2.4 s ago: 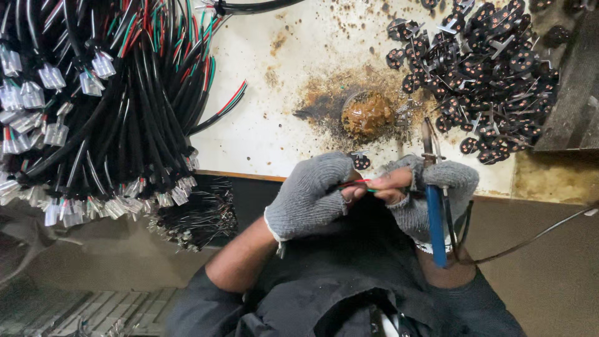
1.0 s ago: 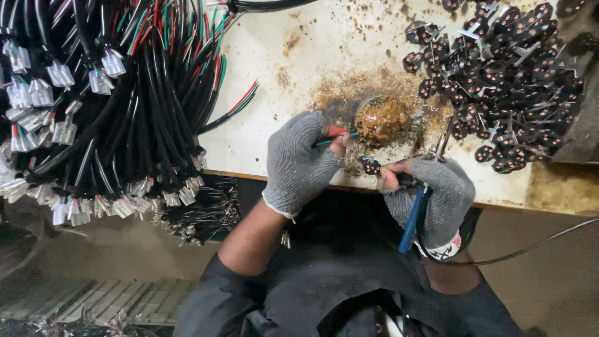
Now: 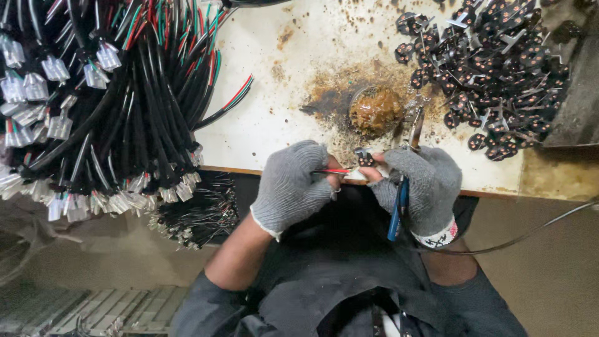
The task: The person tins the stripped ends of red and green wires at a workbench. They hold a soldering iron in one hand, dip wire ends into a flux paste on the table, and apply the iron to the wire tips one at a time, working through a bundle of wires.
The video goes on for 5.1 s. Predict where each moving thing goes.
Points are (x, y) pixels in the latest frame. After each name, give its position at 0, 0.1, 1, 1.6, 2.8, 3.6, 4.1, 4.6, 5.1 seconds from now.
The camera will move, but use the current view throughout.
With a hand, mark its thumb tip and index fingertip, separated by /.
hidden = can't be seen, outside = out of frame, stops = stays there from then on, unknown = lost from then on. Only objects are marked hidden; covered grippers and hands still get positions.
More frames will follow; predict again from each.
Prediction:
blue-handled soldering iron: (404, 183) (405, 182) (418, 226) (410, 230) (417, 227) (442, 181) (439, 183) (433, 193) (450, 171)
black cable with red and green wires: (326, 171) (334, 172) (356, 169) (359, 170) (361, 169) (362, 170) (361, 174) (360, 188) (321, 133)
round black contact disc: (365, 158) (364, 157) (367, 158) (367, 158) (367, 158) (368, 160) (368, 161) (362, 161) (323, 105)
left hand: (338, 178)/(335, 172) (345, 178)/(342, 171) (356, 174)/(348, 167) (357, 179)/(351, 167) (364, 176)/(358, 162) (361, 181)/(361, 161) (365, 181)/(359, 160) (359, 200)/(356, 184) (344, 139)/(329, 140)
right hand: (364, 169)/(380, 155) (364, 169)/(379, 155) (390, 213)/(393, 197) (390, 213)/(389, 202) (394, 212)/(394, 200) (396, 173)/(434, 159) (385, 177)/(401, 168) (380, 192)/(387, 186) (397, 166)/(450, 159)

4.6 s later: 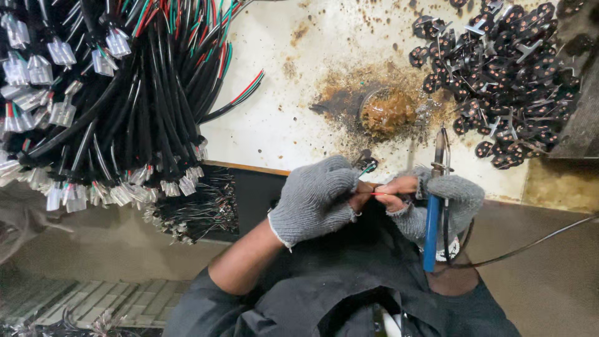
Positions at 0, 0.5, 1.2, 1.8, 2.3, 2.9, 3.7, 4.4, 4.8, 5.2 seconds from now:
blue-handled soldering iron: (435, 198) (454, 177) (449, 175) (447, 182) (439, 181) (439, 200) (408, 190) (404, 191) (408, 227) (405, 229)
black cable with red and green wires: (362, 190) (327, 133) (336, 121) (339, 123) (337, 163) (358, 195) (353, 174) (361, 166) stops
round black contact disc: (368, 164) (333, 105) (344, 93) (344, 95) (345, 129) (383, 180) (366, 165) (366, 161) (367, 157) (366, 156)
left hand: (362, 202)/(359, 186) (350, 140)/(335, 141) (357, 122)/(345, 122) (358, 125)/(345, 124) (357, 163)/(340, 160) (375, 211)/(365, 204) (354, 185)/(348, 173) (359, 180)/(352, 166) (364, 168)/(356, 166) (364, 175)/(356, 169)
right hand: (381, 195)/(388, 189) (401, 170)/(455, 166) (397, 165)/(444, 157) (397, 169)/(446, 162) (393, 167)/(432, 160) (380, 191)/(396, 175) (370, 186)/(379, 160) (365, 177)/(379, 171) (385, 218)/(393, 197) (388, 212)/(386, 198)

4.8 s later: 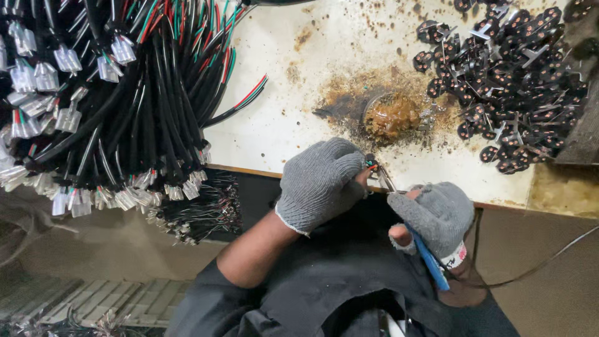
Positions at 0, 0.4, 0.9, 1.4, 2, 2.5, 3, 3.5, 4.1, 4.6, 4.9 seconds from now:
blue-handled soldering iron: (412, 231) (409, 232) (417, 231) (411, 234) (421, 235) (414, 231) (443, 205) (421, 187) (415, 188) stops
right hand: (388, 222)/(396, 200) (391, 216)/(389, 202) (394, 215)/(396, 201) (390, 217)/(390, 206) (398, 222)/(402, 209) (393, 214)/(395, 203) (413, 208)/(412, 185) (382, 177)/(387, 165) (375, 172)/(383, 164) stops

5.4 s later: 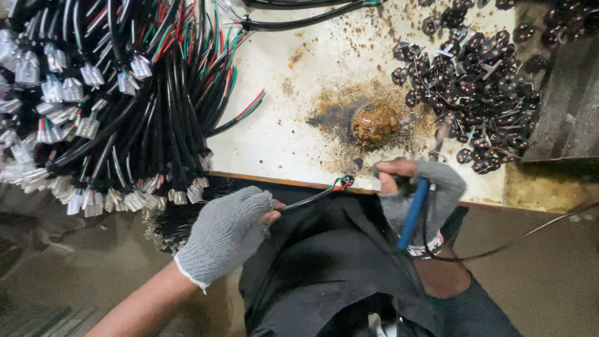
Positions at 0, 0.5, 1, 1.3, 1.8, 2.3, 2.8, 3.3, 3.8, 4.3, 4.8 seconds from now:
blue-handled soldering iron: (423, 187) (427, 187) (421, 187) (414, 189) (496, 180) (409, 196) (413, 189) (403, 199) (412, 179) (403, 179) (397, 183)
round black contact disc: hidden hidden (463, 154) (463, 154) (460, 157) (362, 182) (358, 186) (361, 177) (371, 170) stops
left hand: (278, 214)/(281, 205) (409, 184)/(416, 168) outside/(470, 335) outside/(462, 327) (355, 212)/(346, 203) (369, 200)/(358, 184) (349, 198)/(353, 188) (352, 189)/(363, 175) (367, 189)/(363, 176) (245, 167)/(236, 153) (181, 125)/(173, 121)
right hand: (381, 176)/(399, 167) (389, 169)/(429, 165) (381, 179)/(394, 173) (378, 180)/(385, 173) (453, 159)/(499, 155) (372, 186)/(384, 181) (368, 188)/(383, 187) (380, 187)/(383, 173) (373, 171)/(388, 170) (365, 175)/(392, 161) (360, 173)/(383, 165)

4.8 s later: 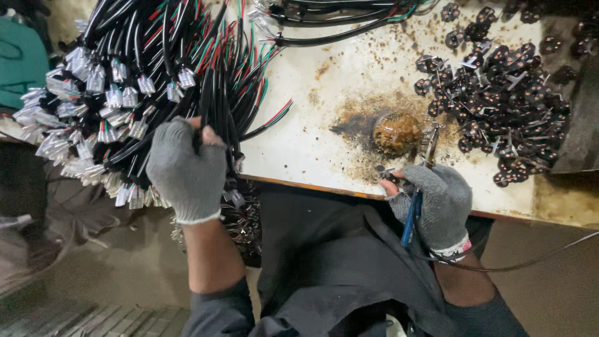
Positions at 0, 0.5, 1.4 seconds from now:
blue-handled soldering iron: (418, 192) (467, 225) (442, 205)
black cable with red and green wires: (203, 117) (355, 219) (357, 209)
left hand: (214, 130)/(207, 126) (339, 232)/(342, 218) (373, 223)/(368, 209)
right hand: (381, 182)/(404, 174) (408, 206)/(422, 200) (392, 209)/(418, 192)

